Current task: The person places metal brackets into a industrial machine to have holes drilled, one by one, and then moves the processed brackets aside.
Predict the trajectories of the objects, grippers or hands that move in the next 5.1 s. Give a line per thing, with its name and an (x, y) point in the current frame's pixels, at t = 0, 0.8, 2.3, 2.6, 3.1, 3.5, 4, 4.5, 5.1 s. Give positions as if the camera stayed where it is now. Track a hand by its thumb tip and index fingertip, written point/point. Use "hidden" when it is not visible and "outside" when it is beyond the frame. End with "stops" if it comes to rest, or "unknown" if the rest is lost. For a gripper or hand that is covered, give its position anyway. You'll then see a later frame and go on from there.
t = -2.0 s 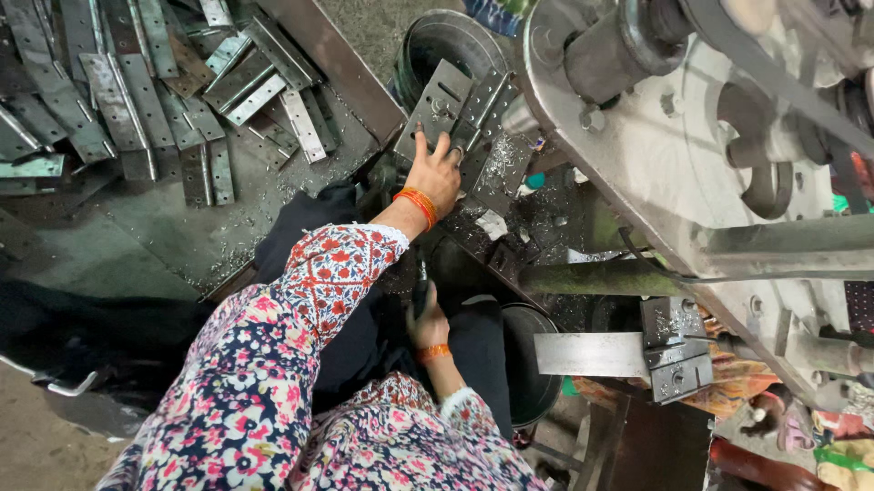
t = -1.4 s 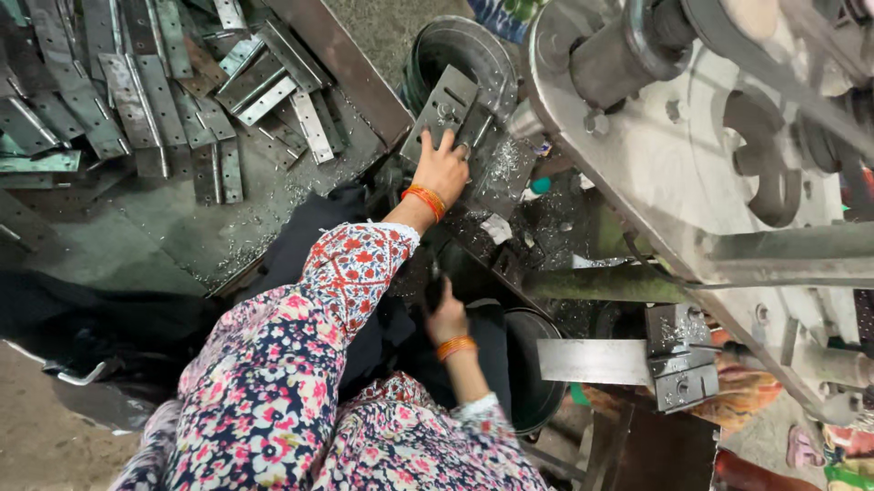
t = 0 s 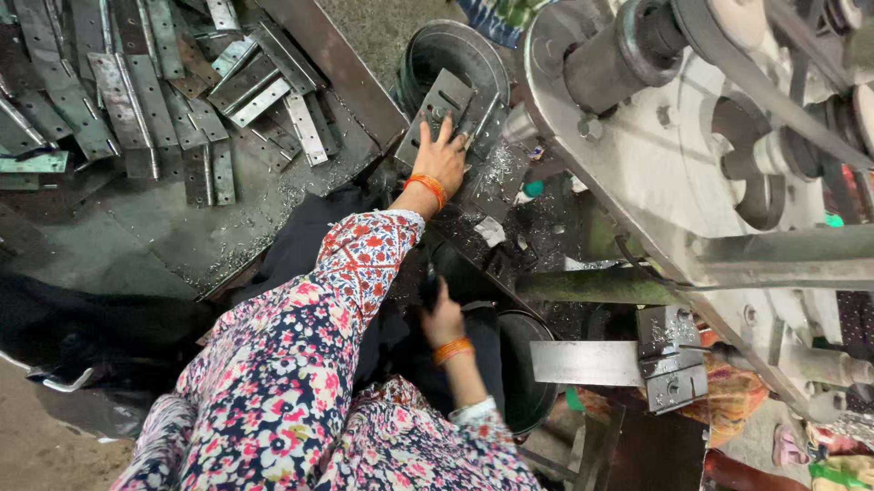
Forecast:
steel hinge bracket: (481, 123) (485, 120) (485, 189) (515, 190) (469, 163) (465, 156) (471, 158) (469, 156) (478, 140)
black machine lever handle: (429, 288) (416, 294) hidden hidden hidden (447, 271) (444, 275) (434, 286) (425, 288)
left hand: (463, 165)/(462, 146) (466, 162)/(467, 134) (473, 180)/(464, 165) (491, 165)/(494, 148) (458, 191)/(458, 160) (448, 187)/(451, 173) (449, 179)/(456, 170) (450, 191)/(448, 176) (456, 171)/(459, 160)
right hand: (419, 305)/(443, 274) (405, 303)/(428, 282) (493, 235)/(509, 218) (532, 212)/(541, 210) (464, 218)/(467, 192) (438, 293)/(462, 258) (435, 297)/(458, 269) (420, 298)/(446, 273) (411, 300)/(438, 277)

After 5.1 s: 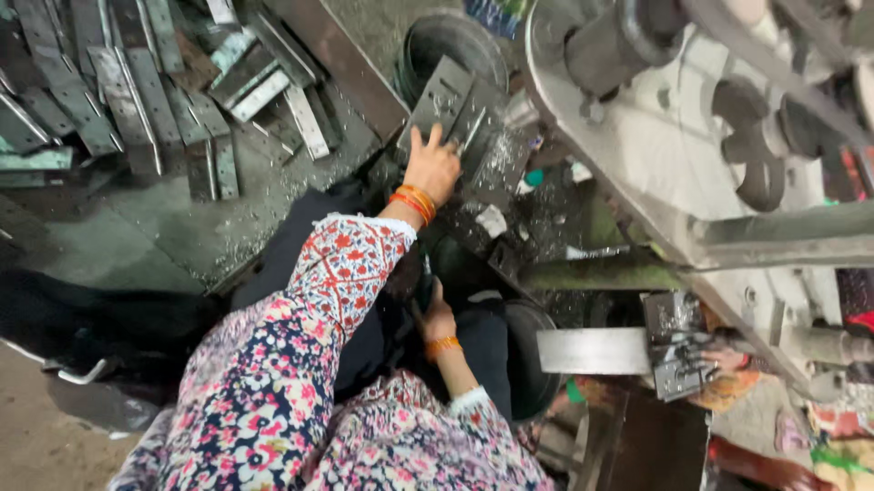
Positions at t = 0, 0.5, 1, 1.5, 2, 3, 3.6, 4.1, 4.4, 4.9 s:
steel hinge bracket: (471, 136) (479, 125) (479, 125) (485, 120) (479, 104) stops
steel hinge bracket: (212, 168) (212, 168) (212, 168) (212, 168) (212, 168) (218, 191) (459, 164) (458, 162) (466, 150) (466, 149)
black machine lever handle: (425, 289) (424, 295) (445, 283) (426, 297) (445, 263) (440, 263) (441, 268) (447, 259) (433, 288) (442, 272)
left hand: (449, 170)/(452, 159) (457, 157)/(457, 151) (454, 169)/(461, 147) (470, 169)/(463, 146) (373, 120)/(366, 94) (218, 195)/(162, 178) (429, 161)/(446, 136) (445, 186)/(442, 177) stops
right hand: (411, 302)/(437, 277) (412, 304)/(435, 280) (435, 302)/(456, 273) (416, 308)/(436, 285) (443, 280)/(454, 254) (435, 284)/(454, 255) (433, 287)/(454, 255) (441, 278)/(460, 247) (424, 304)/(447, 274) (438, 294)/(458, 264)

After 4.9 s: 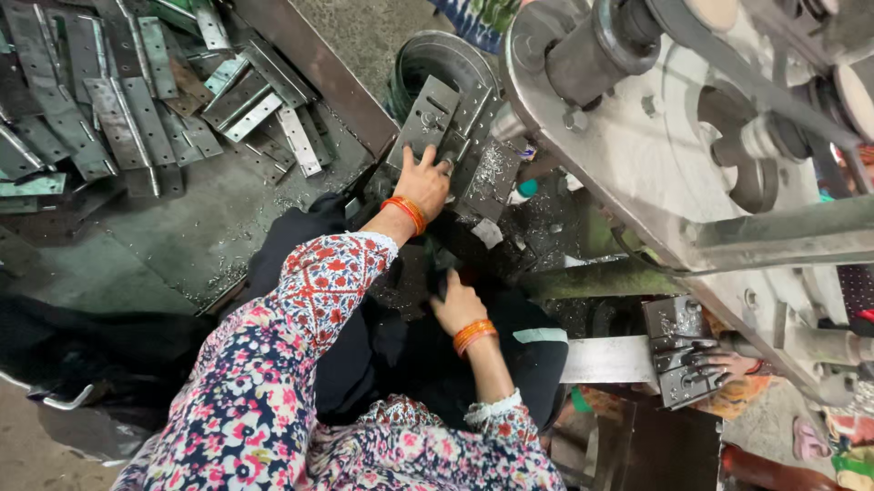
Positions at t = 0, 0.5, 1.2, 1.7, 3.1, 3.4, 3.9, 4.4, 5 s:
steel hinge bracket: (457, 155) (451, 152) (453, 139) (457, 139) (460, 137) (465, 117) (470, 111) (455, 164) (456, 178)
black machine lever handle: (438, 278) (413, 302) (419, 294) (435, 278) (425, 295) (425, 295) (423, 292) (436, 282) (443, 299)
left hand: (439, 189)/(438, 181) (450, 202)/(443, 177) (443, 172)/(440, 167) (440, 172)/(440, 161) (447, 180)/(446, 169) (451, 157)/(450, 141) (450, 155)/(452, 138) (435, 205)/(434, 190) (440, 177)/(442, 162)
right hand: (434, 301)/(454, 270) (405, 308)/(427, 288) (408, 305)/(432, 282) (431, 295)/(448, 264) (413, 306)/(436, 277) (414, 305)/(438, 279) (409, 307)/(435, 281) (425, 296)/(449, 267) (462, 251)/(477, 233)

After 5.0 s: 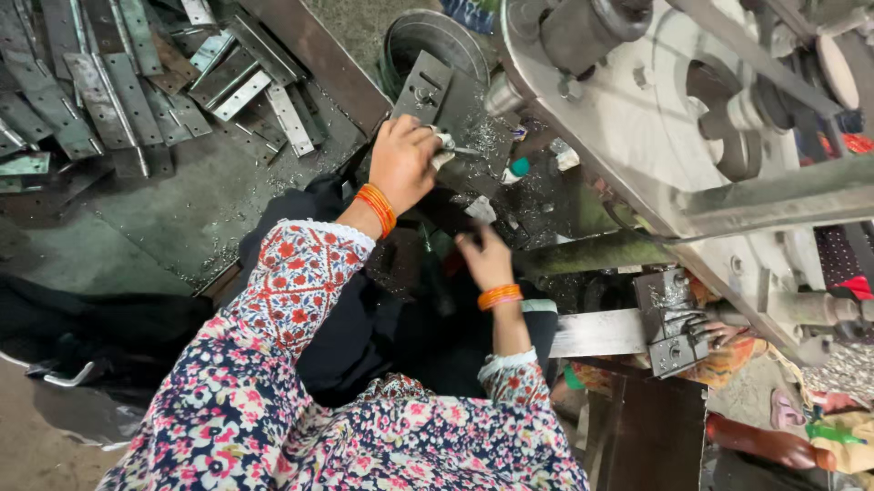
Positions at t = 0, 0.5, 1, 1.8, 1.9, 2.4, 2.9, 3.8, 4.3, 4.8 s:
steel hinge bracket: (457, 161) (494, 162) (454, 160) (459, 148) (457, 145) (457, 130) (464, 121) (469, 102) stops
steel hinge bracket: (258, 138) (258, 138) (258, 138) (258, 138) (258, 138) (258, 138) (258, 138) (258, 138) (267, 150) (230, 214)
black machine lever handle: (441, 291) (441, 291) (441, 291) (423, 283) (431, 279) (417, 283) (413, 287) (418, 283) (430, 262) (427, 269)
left hand: (440, 161)/(442, 146) (443, 142)/(439, 108) (436, 207)/(437, 163) (437, 177)/(437, 166) (437, 170)/(436, 163) (440, 163)/(438, 156) (448, 154)/(444, 148) (449, 148)/(445, 117) (289, 173)/(281, 154) (239, 256)/(227, 254)
right hand: (460, 237)/(475, 219) (507, 191)/(518, 190) (443, 224)/(455, 189) (409, 297)/(436, 268) (421, 294)/(443, 263) (405, 292)/(430, 265) (400, 297)/(422, 271) (407, 296)/(428, 270) (424, 289)/(441, 255) (423, 291)/(436, 259)

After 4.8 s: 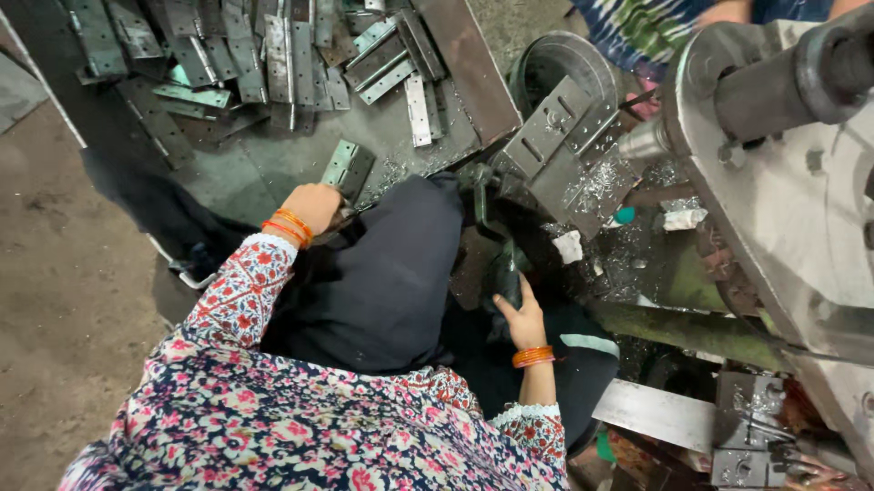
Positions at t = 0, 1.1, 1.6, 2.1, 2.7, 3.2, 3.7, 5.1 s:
steel hinge bracket: (347, 172) (473, 160) (592, 180) (577, 173) (584, 168) (585, 170) (586, 166) (600, 143)
black machine lever handle: (508, 280) (522, 285) (520, 285) (526, 278) (500, 292) (488, 294) (508, 292) (508, 287)
left hand: (340, 212)/(330, 207) (433, 159)/(441, 153) (560, 221)/(566, 212) (547, 212)/(544, 200) (550, 199)/(551, 186) (548, 208)/(549, 190) (553, 197)/(550, 189) (561, 176)/(563, 164)
right hand: (497, 298)/(518, 272) (501, 295)/(525, 269) (502, 298)/(526, 270) (510, 293)/(536, 266) (482, 300)/(512, 280) (469, 308)/(499, 290) (493, 306)/(520, 284) (492, 298)/(521, 276)

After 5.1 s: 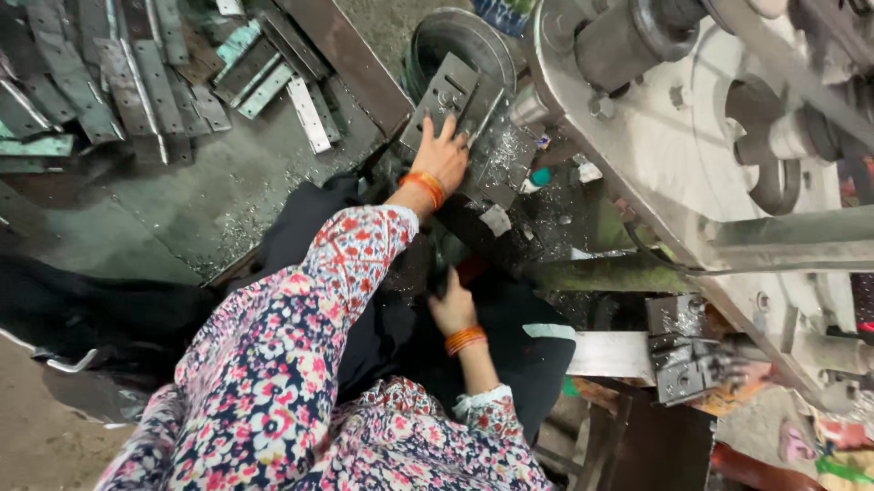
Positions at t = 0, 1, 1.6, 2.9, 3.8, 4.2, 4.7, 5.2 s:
steel hinge bracket: (481, 120) (483, 116) (487, 116) (539, 166) (470, 155) (470, 154) (475, 154) (471, 138)
black machine lever handle: (438, 278) (422, 292) (442, 278) (456, 288) (461, 246) (445, 277) (424, 294) (436, 284)
left hand: (460, 160)/(460, 147) (463, 150)/(461, 136) (463, 158)/(461, 149) (484, 150)/(492, 135) (448, 210)/(477, 173) (447, 181)/(454, 163) (455, 178)/(456, 168) (456, 169)/(452, 164)
right hand: (428, 293)/(452, 264) (407, 301)/(432, 276) (433, 295)/(454, 264) (546, 206)/(554, 204) (460, 246)/(468, 223) (435, 293)/(459, 264) (412, 301)/(435, 281) (425, 298)/(448, 269)

